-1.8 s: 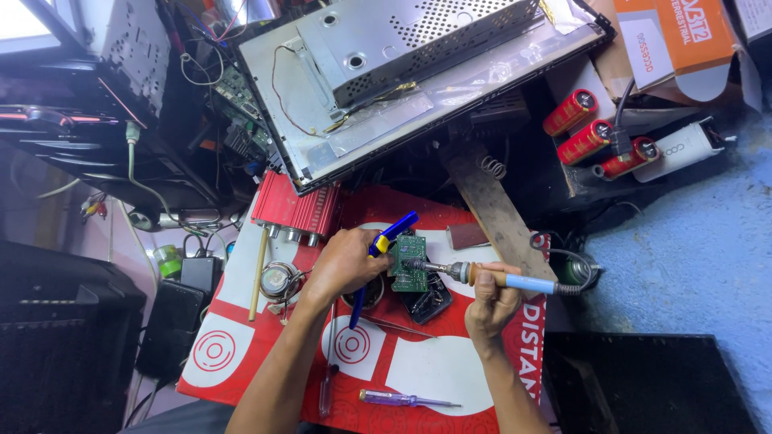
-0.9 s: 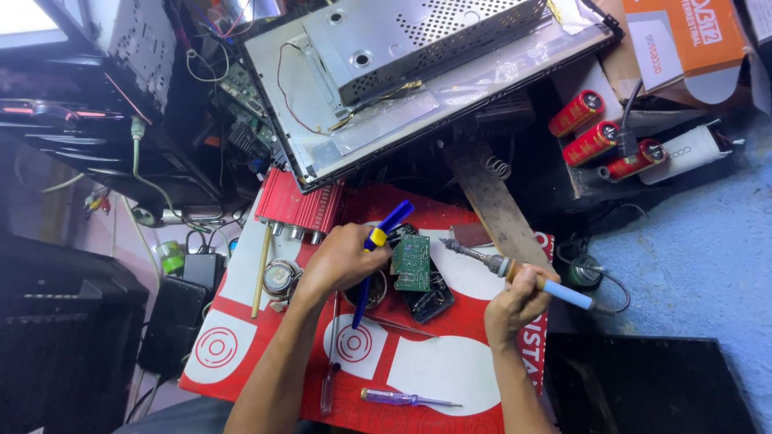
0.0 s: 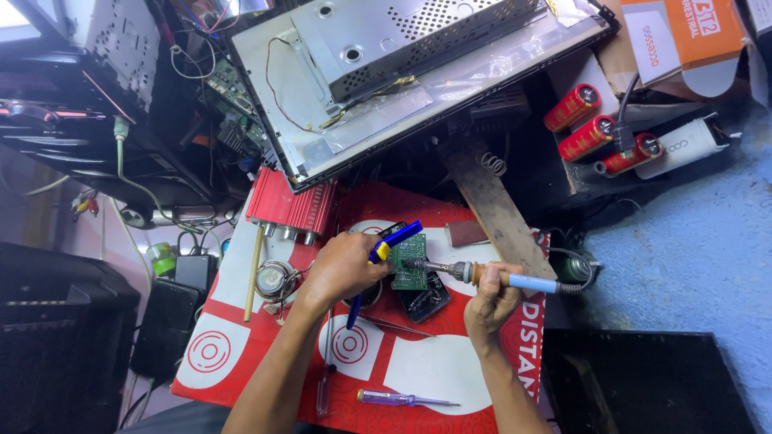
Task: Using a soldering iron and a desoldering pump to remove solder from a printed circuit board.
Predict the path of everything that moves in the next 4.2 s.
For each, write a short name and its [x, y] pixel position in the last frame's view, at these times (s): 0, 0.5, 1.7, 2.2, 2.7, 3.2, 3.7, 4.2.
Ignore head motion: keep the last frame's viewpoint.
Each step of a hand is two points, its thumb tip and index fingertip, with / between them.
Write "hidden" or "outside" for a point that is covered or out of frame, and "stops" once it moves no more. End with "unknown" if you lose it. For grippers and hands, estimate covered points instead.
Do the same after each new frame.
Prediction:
blue and yellow desoldering pump: [381, 250] [383, 251] [357, 217] [351, 220] [356, 220] [355, 223] [336, 220] [319, 227]
left hand: [390, 266]/[380, 261] [392, 267]/[381, 260] [386, 245]/[374, 224] [377, 218]/[366, 214] [382, 217]/[371, 216] [377, 219]/[369, 220] [358, 213]/[357, 217] [333, 222]/[342, 227]

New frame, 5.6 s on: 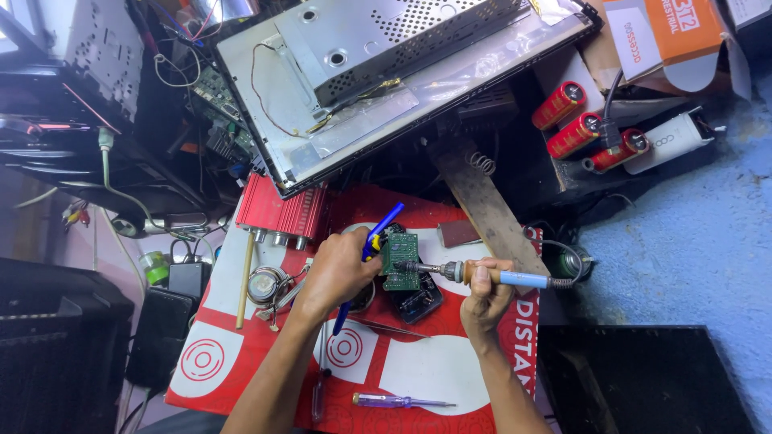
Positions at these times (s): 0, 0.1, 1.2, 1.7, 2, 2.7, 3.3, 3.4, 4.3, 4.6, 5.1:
soldering iron with blue and orange handle: [476, 274] [477, 273] [475, 280] [476, 282] [476, 285] [476, 283] [470, 297] [470, 295] [471, 283] stops
right hand: [485, 266]/[478, 267] [485, 266]/[478, 266] [483, 275]/[479, 275] [482, 277]/[477, 278] [482, 281]/[476, 281] [476, 274]/[478, 280] [471, 298]/[473, 292] [471, 297]/[472, 289] [474, 277]/[467, 279] stops

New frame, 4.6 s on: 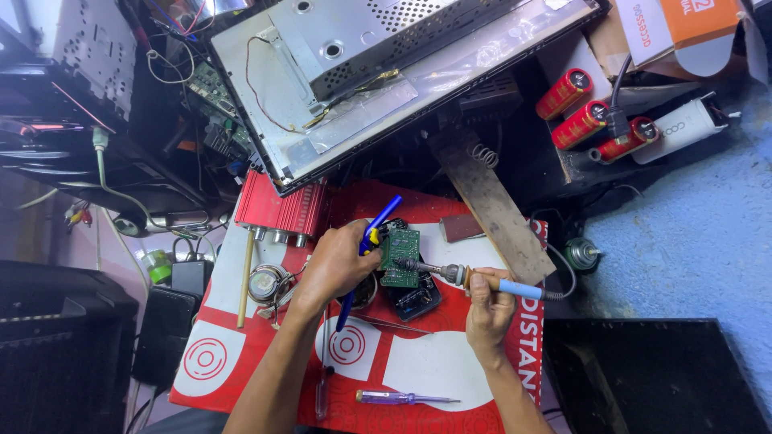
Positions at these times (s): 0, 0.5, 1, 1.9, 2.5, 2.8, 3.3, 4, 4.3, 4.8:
blue and yellow desoldering pump: [372, 236] [371, 237] [333, 212] [344, 223] [339, 231] [341, 234] [311, 226] [340, 226] stops
left hand: [385, 252]/[375, 240] [385, 251]/[372, 242] [364, 217]/[357, 204] [368, 217]/[358, 219] [363, 220]/[356, 225] [366, 223]/[358, 227] [287, 241]/[336, 231] [373, 223]/[359, 217] [365, 218]/[355, 215] [364, 219]/[353, 219]

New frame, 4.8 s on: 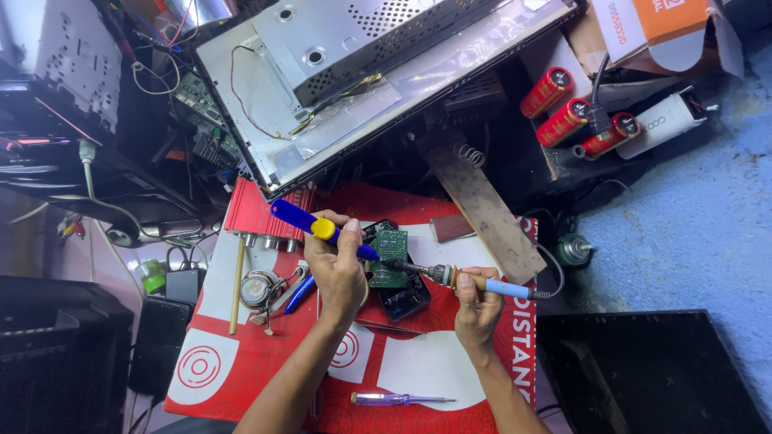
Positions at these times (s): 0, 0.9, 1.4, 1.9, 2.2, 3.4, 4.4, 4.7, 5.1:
soldering iron with blue and orange handle: [466, 280] [467, 280] [470, 280] [473, 281] [475, 280] [490, 270] [466, 273] [466, 274] [465, 280]
blue and yellow desoldering pump: [324, 229] [296, 226] [294, 232] [331, 212] [354, 236] [349, 210] [310, 221] [353, 239] [358, 245]
left hand: [351, 219]/[341, 220] [315, 214]/[323, 217] [309, 230]/[322, 227] [362, 217]/[351, 214] [369, 250]/[355, 246] [373, 225]/[367, 227] [335, 214]/[336, 212] [367, 246]/[354, 247] [372, 256]/[358, 259]
right hand: [466, 274]/[462, 272] [470, 274]/[463, 272] [476, 273]/[468, 272] [480, 275]/[471, 276] [483, 273]/[473, 275] [505, 265]/[491, 264] [478, 266]/[468, 267] [478, 267]/[468, 268] [472, 273]/[465, 272]

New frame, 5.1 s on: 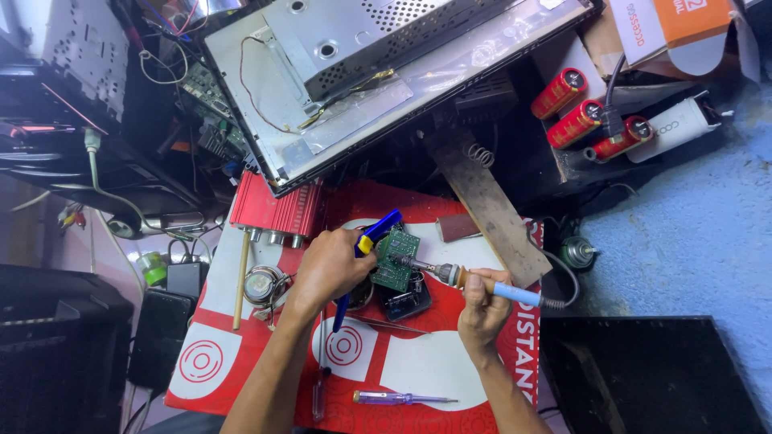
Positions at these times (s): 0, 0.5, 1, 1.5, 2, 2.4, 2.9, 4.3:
soldering iron with blue and orange handle: [472, 281] [464, 297] [464, 297] [461, 303] [459, 302] [458, 307] [458, 306] [462, 300]
blue and yellow desoldering pump: [364, 244] [364, 243] [367, 244] [367, 246] [368, 247] [369, 250] [321, 206] [365, 200]
left hand: [378, 255]/[364, 257] [372, 251]/[358, 260] [370, 255]/[359, 260] [368, 257]/[357, 264] [370, 259]/[359, 265] [371, 263]/[360, 269] [354, 209]/[345, 206] [391, 202]/[385, 204]
right hand: [479, 274]/[472, 273] [464, 299]/[467, 289] [462, 300]/[467, 292] [457, 305]/[465, 295] [456, 306]/[466, 297] [456, 308]/[467, 302] [455, 309]/[464, 303] [461, 299]/[465, 295]

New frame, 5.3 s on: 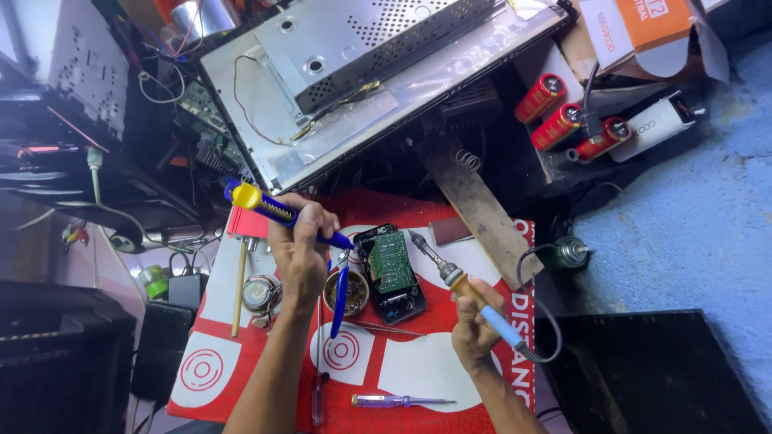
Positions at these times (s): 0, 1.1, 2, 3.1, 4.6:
soldering iron with blue and orange handle: [467, 291] [441, 254] [462, 276] [458, 275] [457, 271]
blue and yellow desoldering pump: [289, 216] [361, 245] [345, 238] stops
left hand: [312, 208]/[311, 215] [373, 251]/[354, 253] [378, 242]/[372, 258] [383, 242]/[373, 261] [381, 246]/[381, 245]
right hand: [465, 301]/[474, 282] [407, 274]/[424, 269] [419, 296]/[448, 290] [424, 299]/[449, 289] [415, 292]/[447, 282]

